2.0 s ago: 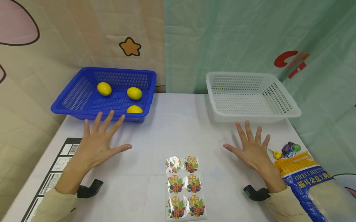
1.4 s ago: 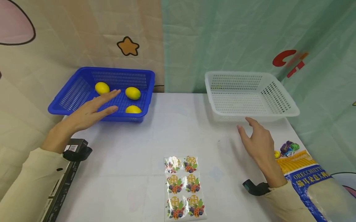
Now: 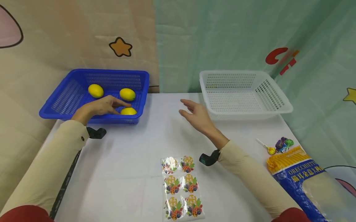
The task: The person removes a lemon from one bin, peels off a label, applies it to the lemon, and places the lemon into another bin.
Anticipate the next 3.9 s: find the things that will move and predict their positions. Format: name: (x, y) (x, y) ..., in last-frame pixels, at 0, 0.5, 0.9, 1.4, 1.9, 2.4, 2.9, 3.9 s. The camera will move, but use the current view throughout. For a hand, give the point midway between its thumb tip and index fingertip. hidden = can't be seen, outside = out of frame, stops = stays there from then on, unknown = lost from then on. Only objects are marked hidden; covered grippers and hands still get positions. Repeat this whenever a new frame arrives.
yellow lemon: (128, 112) (129, 113) (129, 113) (126, 108) (120, 97) (134, 98) (158, 105) (177, 112)
left hand: (124, 111) (127, 112) (126, 112) (124, 107) (116, 96) (129, 96) (154, 104) (175, 111)
right hand: (179, 106) (145, 108) (137, 109) (138, 110) (139, 111) (150, 111) (168, 107) (178, 112)

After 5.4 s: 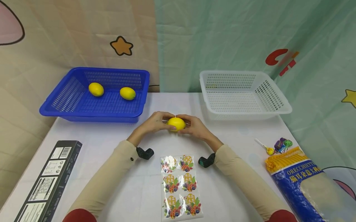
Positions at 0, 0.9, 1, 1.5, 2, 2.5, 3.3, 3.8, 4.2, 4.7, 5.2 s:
yellow lemon: (176, 125) (172, 131) stops
sheet of fruit stickers: (180, 186) (180, 186) (180, 186) (180, 186) (184, 163) (190, 136) (191, 136) (191, 147) (178, 177) (180, 184) (181, 184)
fruit label sticker: (169, 164) (169, 164) (169, 164) (169, 164) (171, 143) (175, 116) (176, 115) (177, 111) stops
fruit label sticker: (186, 163) (186, 163) (186, 163) (186, 163) (191, 143) (199, 114) (200, 115) (197, 125) (183, 154) (184, 161) (184, 161)
left hand: (174, 123) (170, 117) (168, 117) (171, 116) (174, 109) (177, 108) (173, 109) (170, 107) (170, 107) (169, 108) (172, 108)
right hand: (176, 125) (181, 132) (185, 133) (184, 165) (188, 140) (199, 111) (200, 111) (197, 122) (181, 150) (184, 150) (177, 128)

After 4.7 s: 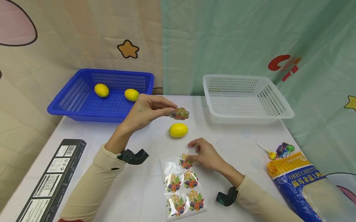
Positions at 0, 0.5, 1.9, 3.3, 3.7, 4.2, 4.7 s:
yellow lemon: (179, 130) (179, 130) (183, 112) (187, 118) stops
fruit label sticker: (180, 113) (182, 114) (184, 113) (187, 116) (187, 118) stops
left hand: (173, 110) (176, 110) (178, 108) (184, 125) stops
right hand: (186, 152) (180, 130) (178, 113) (178, 118) (177, 120) (179, 121) (182, 120)

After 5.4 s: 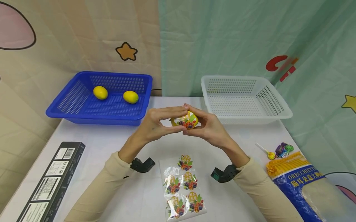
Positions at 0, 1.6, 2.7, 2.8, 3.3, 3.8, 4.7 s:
yellow lemon: (185, 120) (183, 116) (226, 112) (226, 113) (223, 113) (220, 114) (220, 114)
fruit label sticker: (186, 120) (185, 115) (228, 111) (229, 111) (225, 112) (221, 113) (221, 113)
left hand: (184, 122) (185, 115) (229, 111) (228, 111) (225, 114) (223, 111) (191, 107)
right hand: (184, 120) (288, 110) (287, 110) stops

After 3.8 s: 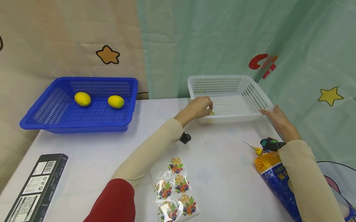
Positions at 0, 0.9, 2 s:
left hand: (211, 111) (179, 108) (109, 88)
right hand: (269, 106) (268, 106) (168, 96)

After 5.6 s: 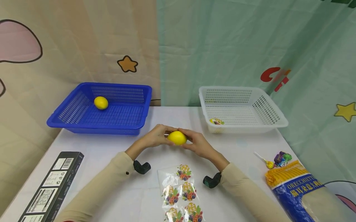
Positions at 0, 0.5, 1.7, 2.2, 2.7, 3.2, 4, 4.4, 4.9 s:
yellow lemon: (177, 138) (176, 141) stops
sheet of fruit stickers: (180, 195) (180, 195) (180, 194) (179, 186) (179, 179) (178, 179) (177, 194) stops
fruit label sticker: (184, 172) (184, 172) (184, 172) (183, 165) (182, 157) (181, 156) (178, 150) (178, 150) (177, 148)
left hand: (176, 138) (176, 142) (175, 142) (179, 146) (181, 152) (179, 152) (174, 147) (173, 146) (173, 144)
right hand: (178, 138) (178, 141) (185, 176) (186, 168) (187, 161) (186, 162) (192, 157) (183, 146) (173, 144)

